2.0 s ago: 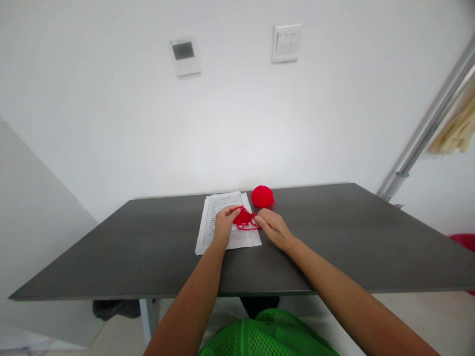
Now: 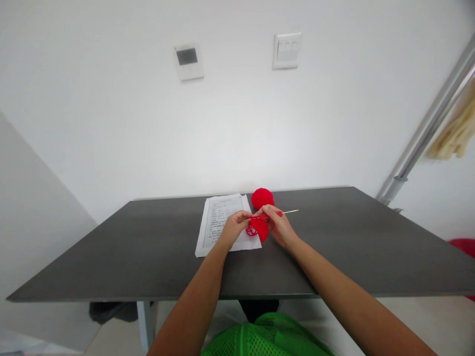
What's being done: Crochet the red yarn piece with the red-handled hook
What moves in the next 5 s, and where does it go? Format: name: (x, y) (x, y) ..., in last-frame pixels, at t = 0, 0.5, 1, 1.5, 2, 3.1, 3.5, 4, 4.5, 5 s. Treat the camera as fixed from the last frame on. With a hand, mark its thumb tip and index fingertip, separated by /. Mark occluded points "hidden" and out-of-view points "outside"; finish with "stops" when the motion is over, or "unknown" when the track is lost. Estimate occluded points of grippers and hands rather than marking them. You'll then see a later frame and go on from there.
red crochet piece: (259, 227) (255, 228) (261, 230) (295, 207) (286, 211) (275, 214) (280, 212) stops
red-handled crochet hook: (273, 214) (269, 217) (273, 217) (312, 209) (304, 207) (293, 208) (297, 207) stops
red yarn ball: (262, 199) (262, 199) (262, 199) (262, 199) (262, 199) (281, 192) (296, 189) (294, 184) (294, 184) (288, 184)
left hand: (253, 221)/(253, 218) (245, 215)/(244, 217) (242, 216)/(243, 217) (195, 197)/(190, 197) unknown
right hand: (263, 207)/(261, 215) (252, 225)/(254, 217) (259, 221)/(260, 217) (298, 202)/(301, 200) (287, 205)/(291, 202) (277, 208)/(279, 206) (281, 206)/(283, 204) stops

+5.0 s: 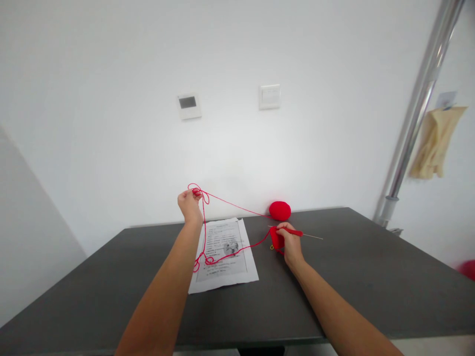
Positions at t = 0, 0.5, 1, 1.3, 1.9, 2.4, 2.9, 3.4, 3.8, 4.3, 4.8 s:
red crochet piece: (277, 239) (264, 247) (249, 254) (251, 251) (254, 255) (254, 250) (253, 249) (246, 245) (247, 246) (246, 246) (244, 248)
red-handled crochet hook: (295, 232) (277, 237) (262, 241) (265, 241) (266, 241) (268, 240) (270, 241) (266, 246) (267, 247) (266, 245) (262, 249)
left hand: (191, 191)/(190, 191) (230, 231)/(233, 228) (237, 227)/(245, 233) (239, 224)/(248, 229) (228, 225)/(236, 220) (239, 228)/(241, 226) (245, 229)/(254, 240) (247, 234)/(251, 229) (249, 237)/(248, 226) (246, 237)/(246, 226) (245, 237)/(246, 231)
right hand: (277, 231)/(280, 229) (263, 239)/(264, 237) (249, 249)/(249, 246) (252, 247)/(252, 245) (253, 249)/(254, 246) (253, 238)/(254, 242) (254, 238)/(255, 242) (253, 239)/(250, 241) (253, 241)/(251, 241) (253, 242)/(249, 240) (251, 246)/(245, 243)

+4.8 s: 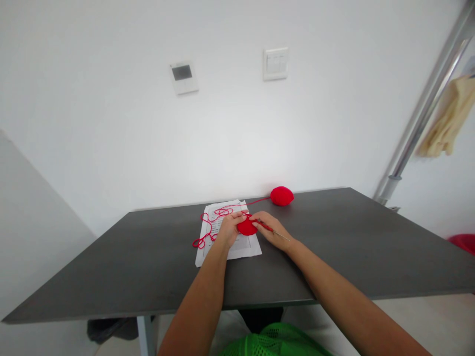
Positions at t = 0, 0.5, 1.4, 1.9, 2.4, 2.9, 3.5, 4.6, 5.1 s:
red crochet piece: (247, 226) (245, 226) (246, 227) (244, 229) (247, 221) (246, 224) (245, 229) (237, 232) (245, 222)
red-handled crochet hook: (266, 226) (260, 230) (266, 220) (270, 220) (272, 214) (272, 214) (271, 214) (275, 218) (280, 210)
left hand: (249, 216)/(249, 211) (249, 215)/(248, 210) (243, 220)/(246, 211) (247, 223)/(248, 218) (251, 220)/(251, 214) (251, 219)/(251, 213) (252, 220)/(253, 211) (244, 227)/(246, 223) (246, 213)/(247, 218)
right hand: (254, 224)/(248, 221) (251, 225)/(245, 222) (255, 219)/(250, 220) (257, 222)/(253, 222) (261, 212)/(258, 212) (262, 211)/(258, 211) (259, 213)/(256, 212) (263, 221)/(259, 220) (269, 210)/(264, 210)

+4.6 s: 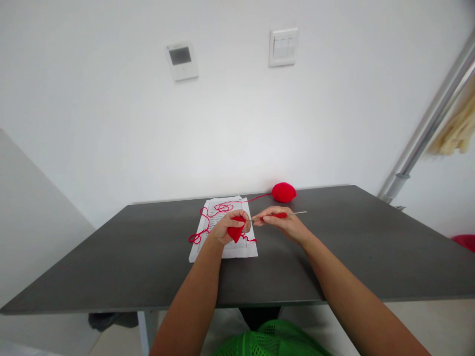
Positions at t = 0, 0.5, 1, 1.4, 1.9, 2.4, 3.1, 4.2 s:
red crochet piece: (236, 229) (245, 219) (250, 208) (261, 201) (250, 220) (245, 224) (239, 229) (248, 238)
red-handled crochet hook: (277, 216) (282, 208) (288, 204) (298, 202) (281, 208) (281, 210) (277, 213) (272, 215)
left hand: (244, 225)/(246, 220) (246, 210)/(247, 215) (226, 203)/(223, 198) (205, 207)/(197, 200) (255, 214)/(254, 214) (253, 218)/(251, 219) (248, 222)/(246, 228) (228, 200)/(239, 198)
right hand: (264, 219)/(259, 218) (271, 207)/(266, 207) (276, 201)/(272, 199) (285, 196)/(284, 195) (270, 205)/(266, 206) (268, 209)/(264, 209) (266, 213)/(262, 213) (261, 215)/(258, 219)

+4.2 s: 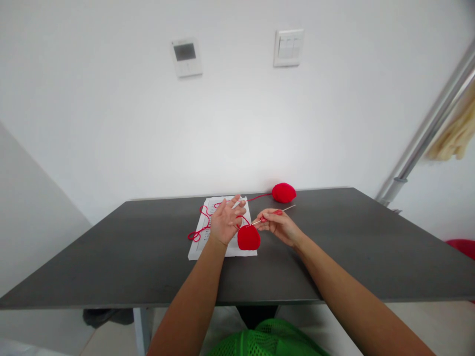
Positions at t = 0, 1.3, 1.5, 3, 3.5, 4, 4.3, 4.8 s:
red crochet piece: (249, 237) (245, 227) (242, 229) (240, 229) (241, 224) (234, 228) stops
left hand: (229, 199)/(240, 197) (254, 220)/(256, 205) (250, 222)/(257, 209) (250, 226)/(258, 217) (252, 221)/(252, 212) (240, 221)/(245, 216) (242, 225)/(247, 220) (243, 226)/(247, 219)

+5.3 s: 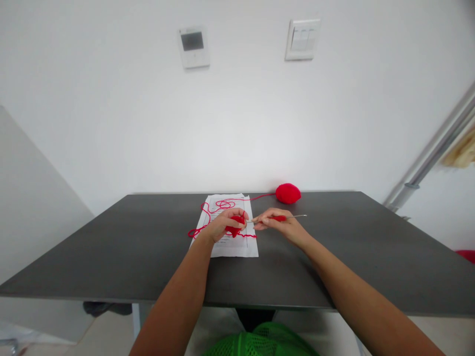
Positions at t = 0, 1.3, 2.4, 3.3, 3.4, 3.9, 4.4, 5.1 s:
red crochet piece: (235, 225) (244, 226) (250, 228) stops
red-handled crochet hook: (278, 219) (278, 214) (273, 213) (272, 215) (272, 215) (273, 217) (270, 225) (266, 234)
left hand: (243, 227)/(246, 220) (251, 229)/(251, 224) (255, 219)/(253, 212) (254, 221)/(250, 197) (253, 220)/(248, 195) (252, 222)/(245, 197) (253, 221)/(244, 196) (253, 220)/(254, 204)
right hand: (263, 220)/(260, 222) (266, 213)/(265, 215) (263, 211)/(263, 209) (262, 210)/(261, 211) (261, 212)/(260, 212) (259, 216)/(258, 215) (257, 220)/(252, 219) (254, 226)/(250, 224)

